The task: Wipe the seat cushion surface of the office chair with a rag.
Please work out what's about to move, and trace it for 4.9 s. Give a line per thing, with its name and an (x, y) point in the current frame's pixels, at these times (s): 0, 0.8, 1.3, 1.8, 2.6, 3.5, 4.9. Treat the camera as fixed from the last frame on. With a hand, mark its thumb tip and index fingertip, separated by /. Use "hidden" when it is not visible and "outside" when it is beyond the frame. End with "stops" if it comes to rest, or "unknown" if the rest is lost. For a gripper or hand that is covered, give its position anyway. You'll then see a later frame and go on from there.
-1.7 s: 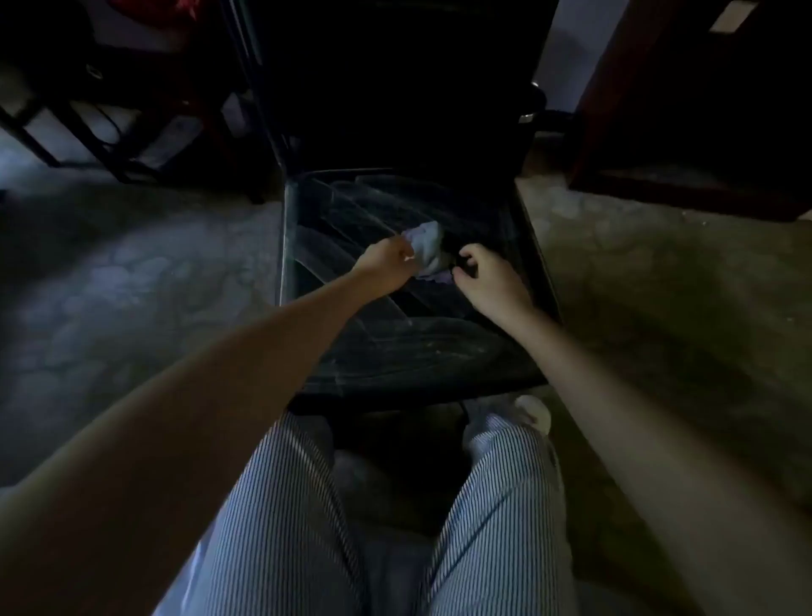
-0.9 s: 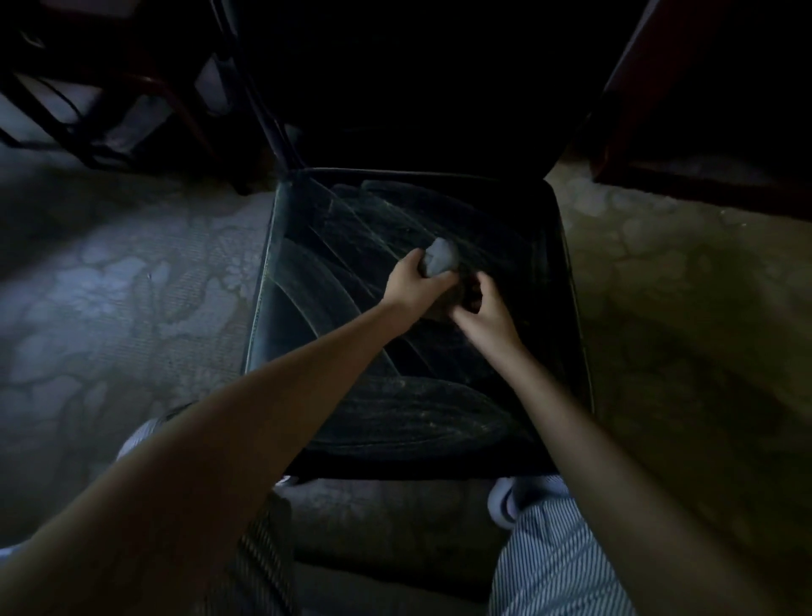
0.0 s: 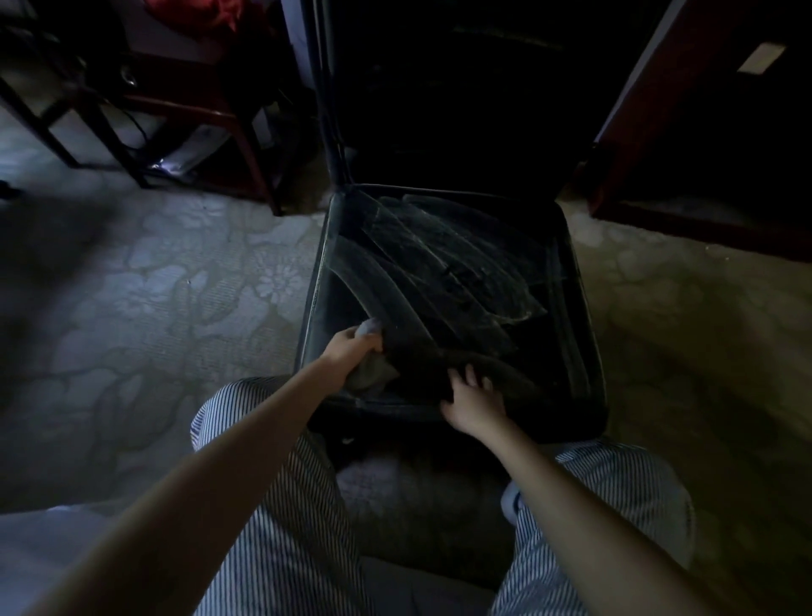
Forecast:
gray rag: (370, 359) (405, 396) (445, 401) (371, 351) (281, 286) (302, 264) (302, 269)
black office chair: (449, 260) (447, 266) (446, 284) (434, 282) (436, 259) (447, 271) (447, 271)
left hand: (378, 347)/(381, 343) (426, 378)/(414, 379) (457, 376)/(444, 371) (366, 320)/(374, 327) (263, 263)/(281, 271) (299, 261)/(304, 253) (306, 273)/(303, 261)
right hand: (441, 398)/(450, 366) (479, 411)/(472, 365) (504, 394)/(500, 354) (383, 306)/(362, 332) (342, 275)/(340, 253) (343, 269)/(343, 251) (347, 284)/(340, 266)

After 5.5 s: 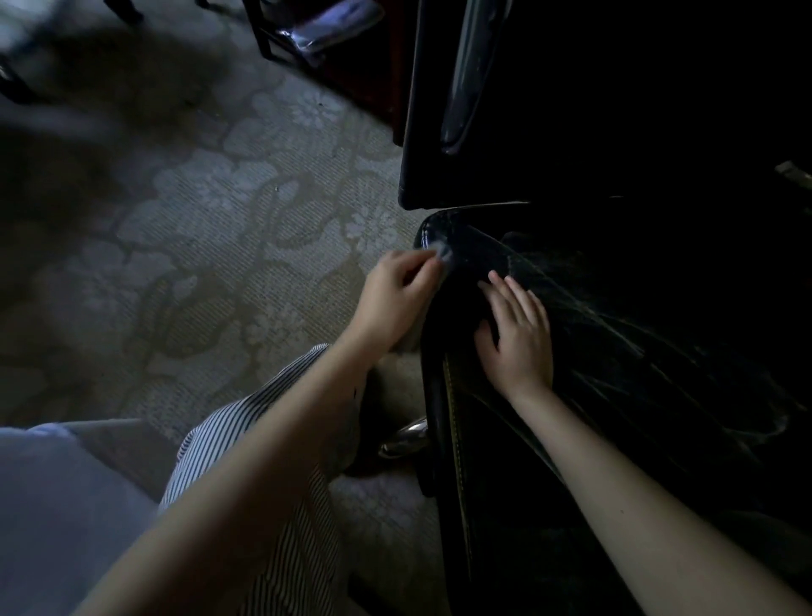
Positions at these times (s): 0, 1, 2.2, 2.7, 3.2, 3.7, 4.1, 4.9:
gray rag: (434, 264) (464, 314) (503, 287) (495, 211) (533, 268) (526, 357) (406, 334) (440, 452)
left hand: (436, 258)/(439, 251) (480, 359)/(489, 327) (521, 308)/(522, 290) (511, 208)/(499, 189) (537, 286)/(543, 276) (524, 367)/(532, 349) (405, 323)/(404, 303) (441, 465)/(443, 437)
right hand: (483, 315)/(483, 281) (546, 356)/(548, 324) (542, 353)/(547, 320) (551, 349)/(557, 316) (554, 351)/(573, 316) (563, 365)/(545, 340) (517, 418)/(510, 379) (515, 415)/(508, 377)

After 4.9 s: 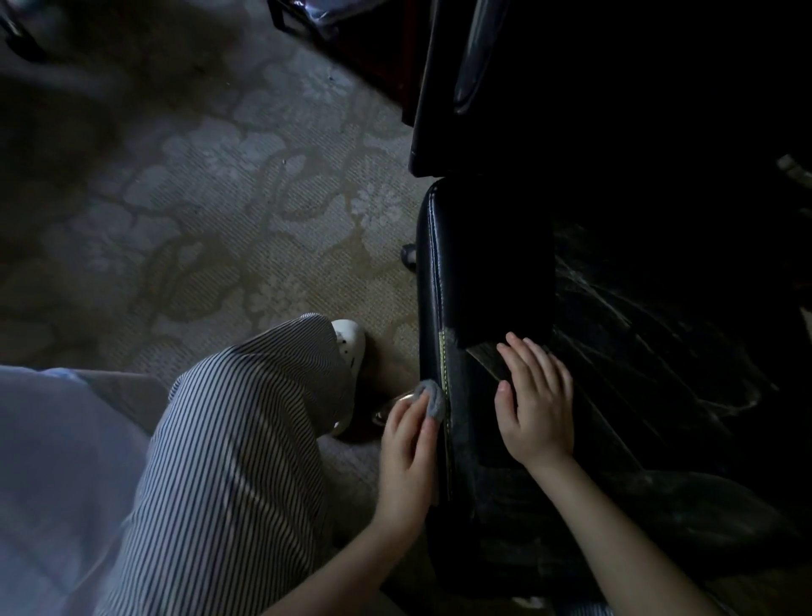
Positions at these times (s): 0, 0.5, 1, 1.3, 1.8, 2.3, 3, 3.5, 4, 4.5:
gray rag: (431, 404) (444, 279) (446, 370) (455, 408) (477, 266) (508, 376) (514, 251) (550, 373) (561, 302) (554, 275)
left hand: (432, 417)/(435, 389) (448, 294)/(446, 275) (452, 391)/(450, 370) (461, 410)/(459, 389) (481, 285)/(475, 269) (516, 402)/(517, 380) (521, 265)/(511, 244) (553, 397)/(550, 374) (571, 316)/(556, 300) (562, 292)/(554, 277)
right hand: (503, 375)/(500, 341) (506, 376)/(500, 340) (504, 375)/(499, 339) (505, 373)/(499, 340) (532, 459)/(568, 384) (520, 452)/(571, 378) (540, 482)/(602, 397) (539, 482)/(601, 398) (557, 453)/(619, 374) (555, 444)/(616, 368)

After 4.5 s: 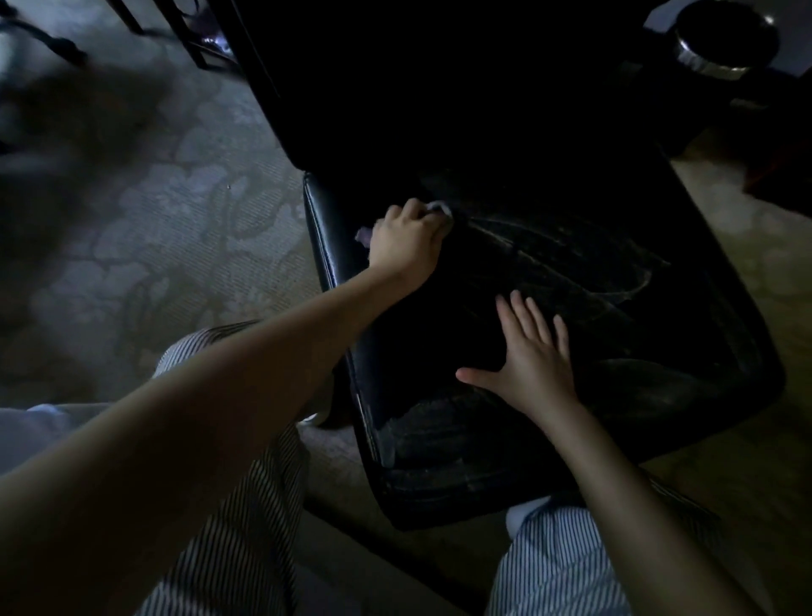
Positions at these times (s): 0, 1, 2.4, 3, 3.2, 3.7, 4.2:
gray rag: (431, 216) (427, 301) (347, 404) (331, 389) (345, 445) (309, 426) (255, 345)
black office chair: (507, 248) (507, 248) (507, 248) (507, 248) (507, 248) (511, 241) (506, 225)
left hand: (439, 229)/(436, 218) (433, 323)/(429, 317) (350, 421)/(351, 396) (331, 406)/(328, 380) (347, 464)/(340, 433) (314, 441)/(306, 416) (264, 358)/(255, 341)
right hand: (452, 366)/(501, 286) (469, 453)/(503, 343) (442, 439)/(490, 341) (444, 438)/(489, 340) (444, 439)/(490, 342) (415, 425)/(474, 338) (351, 366)/(412, 293)

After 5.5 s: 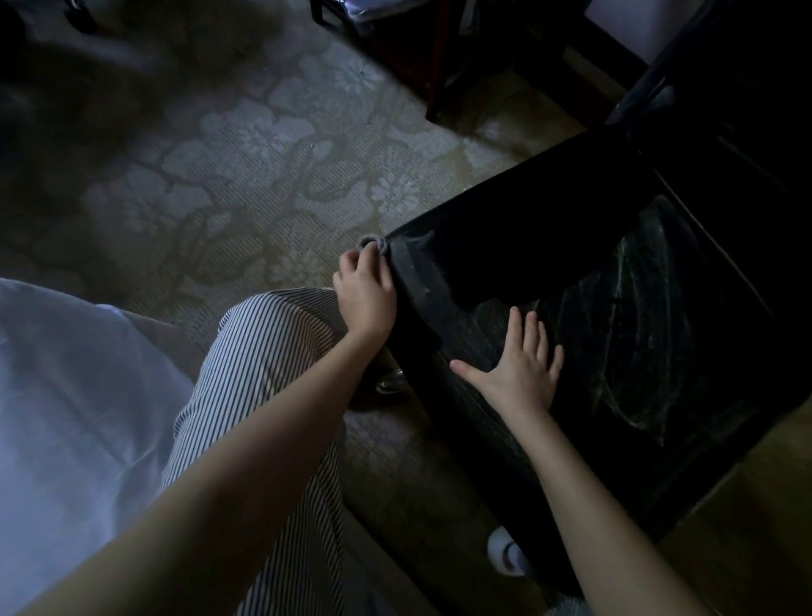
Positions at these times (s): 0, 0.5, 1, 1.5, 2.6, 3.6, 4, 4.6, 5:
gray rag: (372, 246) (464, 336) (401, 224) (462, 313) (511, 351) (573, 259) (567, 398) (600, 215) (605, 344)
black office chair: (634, 279) (634, 279) (634, 279) (634, 279) (659, 307) (640, 309) (637, 300) stops
left hand: (378, 257)/(371, 242) (465, 350)/(468, 334) (408, 234)/(404, 225) (469, 334)/(471, 320) (514, 376)/(519, 362) (568, 272)/(566, 261) (558, 397)/(567, 390) (595, 230)/(594, 218) (599, 359)/(604, 349)
right hand: (454, 357)/(522, 302) (462, 365)/(522, 304) (460, 369)/(523, 303) (463, 371)/(524, 307) (506, 399)/(567, 343) (617, 353)/(633, 335) (625, 354)/(636, 334) (632, 353)/(639, 331) (634, 354)/(640, 330)

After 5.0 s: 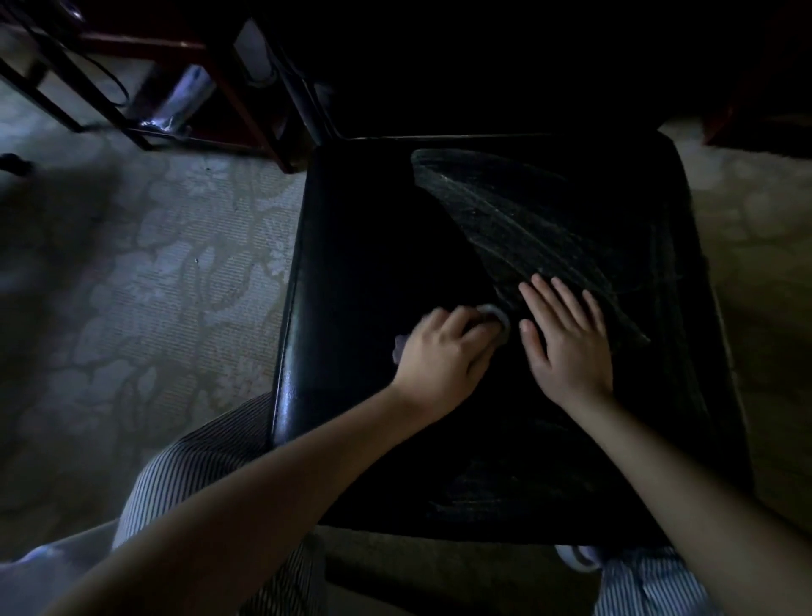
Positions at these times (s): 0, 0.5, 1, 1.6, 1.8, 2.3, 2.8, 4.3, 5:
gray rag: (487, 324) (394, 203) (442, 185) (429, 184) (383, 145) (472, 157) (430, 150) (557, 148) (576, 296)
left hand: (486, 345)/(492, 328) (393, 225)/(391, 199) (445, 207)/(441, 188) (429, 198)/(426, 184) (389, 158)/(381, 137) (476, 172)/(472, 156) (430, 161)/(428, 143) (555, 152)/(558, 136) (572, 305)/(573, 297)
right hand: (523, 316)/(523, 283) (527, 314)/(525, 282) (526, 310)/(527, 279) (549, 273)/(551, 239) (551, 268)/(550, 234) (551, 270)/(551, 237) (556, 268)/(553, 239) (627, 286)/(636, 251) (655, 284)/(651, 258)

